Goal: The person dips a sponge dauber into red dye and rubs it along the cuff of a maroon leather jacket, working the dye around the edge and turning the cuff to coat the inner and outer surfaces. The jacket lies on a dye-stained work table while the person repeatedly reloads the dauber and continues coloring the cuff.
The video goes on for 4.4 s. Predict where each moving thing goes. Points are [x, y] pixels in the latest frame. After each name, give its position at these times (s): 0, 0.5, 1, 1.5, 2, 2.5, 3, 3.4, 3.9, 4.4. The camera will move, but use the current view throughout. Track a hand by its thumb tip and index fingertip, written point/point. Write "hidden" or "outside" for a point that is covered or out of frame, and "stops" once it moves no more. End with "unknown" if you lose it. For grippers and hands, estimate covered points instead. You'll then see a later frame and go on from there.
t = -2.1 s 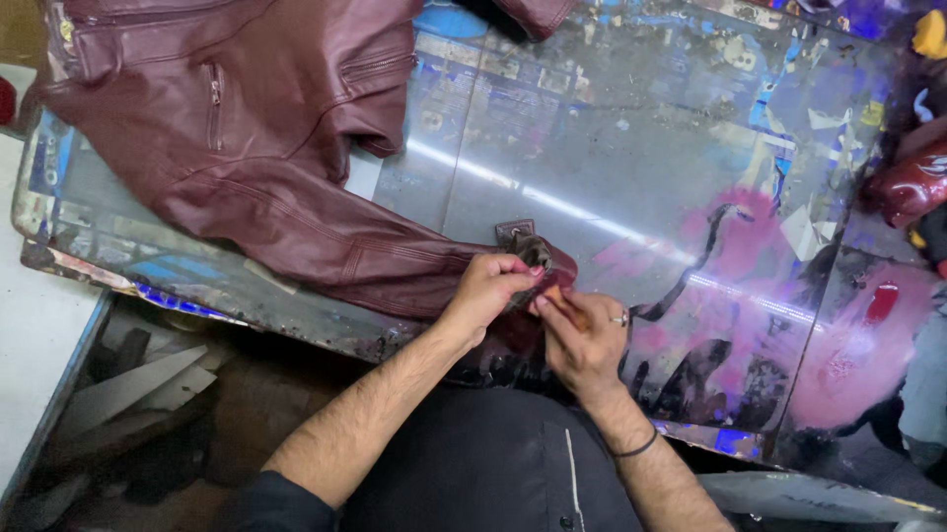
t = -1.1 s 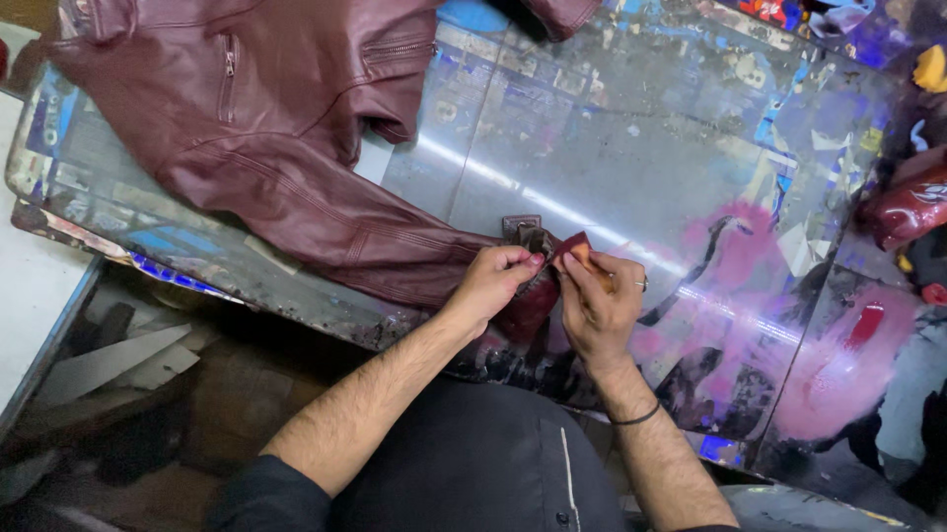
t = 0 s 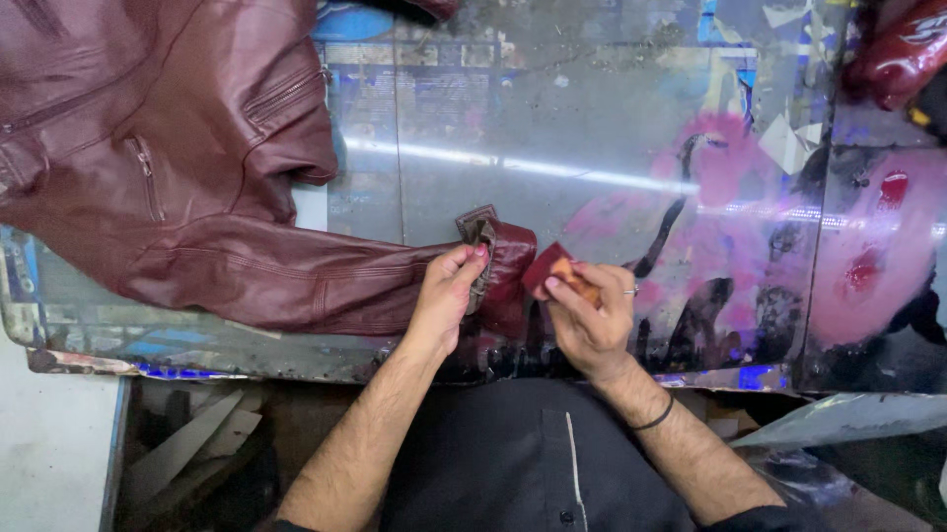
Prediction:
red-stained orange sponge dauber: [553, 272] [516, 239] [506, 270] [501, 266] [533, 211] [511, 240] [510, 260] [516, 243] [506, 273] [513, 222]
left hand: [486, 250]/[497, 258] [474, 240]/[490, 242] [472, 252]/[483, 252] [472, 253]/[482, 253] [458, 261]/[464, 256] [454, 248]/[464, 246] [445, 233]/[457, 235] [436, 212]/[448, 210] [433, 218]/[445, 209] [433, 225]/[445, 216]
right hand: [542, 293]/[542, 284] [517, 272]/[509, 257] [516, 290]/[505, 278] [507, 289]/[497, 275] [518, 245]/[525, 231] [513, 276]/[505, 261] [515, 288]/[507, 273] [524, 270]/[509, 260] [520, 302]/[494, 291] [510, 248]/[506, 230]

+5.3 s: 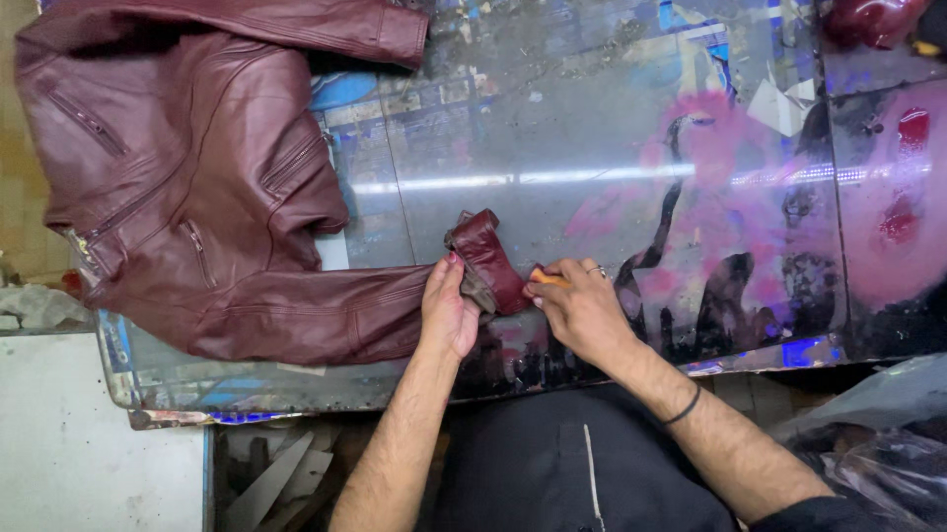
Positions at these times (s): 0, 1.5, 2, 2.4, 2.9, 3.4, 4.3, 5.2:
maroon leather jacket: [241, 225] [247, 236] [249, 235] [248, 234] [247, 228] [259, 250] [298, 233] [257, 224]
red-stained orange sponge dauber: [542, 276] [528, 207] [542, 195] [652, 306] [683, 307] [901, 251] [913, 217] [661, 304]
left hand: [457, 257]/[463, 250] [484, 263]/[492, 268] [491, 257]/[496, 265] [488, 306]/[494, 292] [468, 308]/[456, 268] [484, 331]/[501, 299] [485, 336]/[487, 288] [541, 299]/[519, 226]
right hand: [542, 300]/[528, 286] [527, 237]/[512, 222] [542, 225]/[533, 208] [674, 309]/[678, 286] [715, 312]/[714, 281] [900, 258]/[934, 237] [917, 229]/[920, 207] [709, 317]/[684, 280]

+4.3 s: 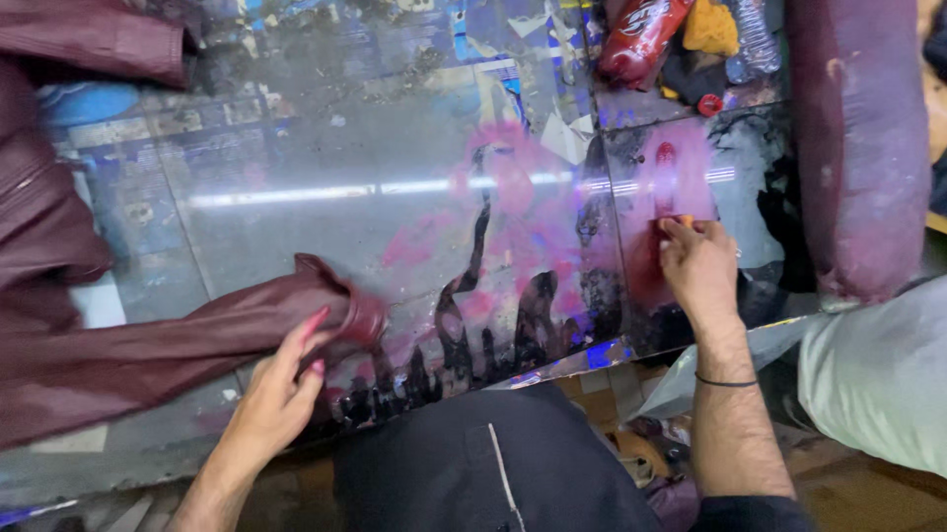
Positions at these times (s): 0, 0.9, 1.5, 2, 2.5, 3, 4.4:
maroon leather jacket: [37, 281] outside outside outside stops
red-stained orange sponge dauber: [676, 231] [475, 327] [356, 296] [344, 317] [330, 289] [341, 340] [343, 269]
left hand: [314, 371]/[315, 319] [361, 332]/[337, 255] [357, 367]/[351, 271] [348, 369]/[321, 266] [347, 372]/[317, 270] [240, 336]/[323, 267] [219, 329]/[322, 267]
right hand: [679, 240]/[680, 222] [511, 338]/[496, 301] [381, 302]/[359, 297] [373, 332]/[348, 321] [358, 309]/[333, 292] [371, 354]/[342, 349] [365, 294]/[345, 276]

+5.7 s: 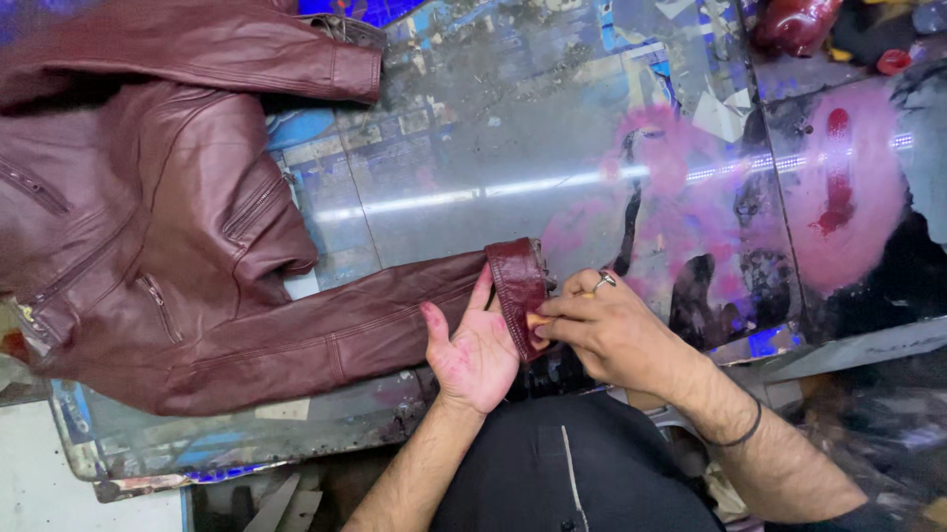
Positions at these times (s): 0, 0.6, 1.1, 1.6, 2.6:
maroon leather jacket: [212, 276] [218, 276] [225, 274] [235, 271] [234, 248]
red-stained orange sponge dauber: [539, 325] [601, 356] [599, 352] [589, 380] [564, 389]
left hand: [417, 304]/[499, 258] [491, 304]/[515, 284] [494, 266]/[543, 265] [483, 355]/[550, 319] [457, 353]/[532, 317]
right hand: [573, 336]/[537, 327] [599, 372]/[615, 339] [599, 363]/[621, 345] [584, 374]/[606, 375] [562, 366]/[574, 383]

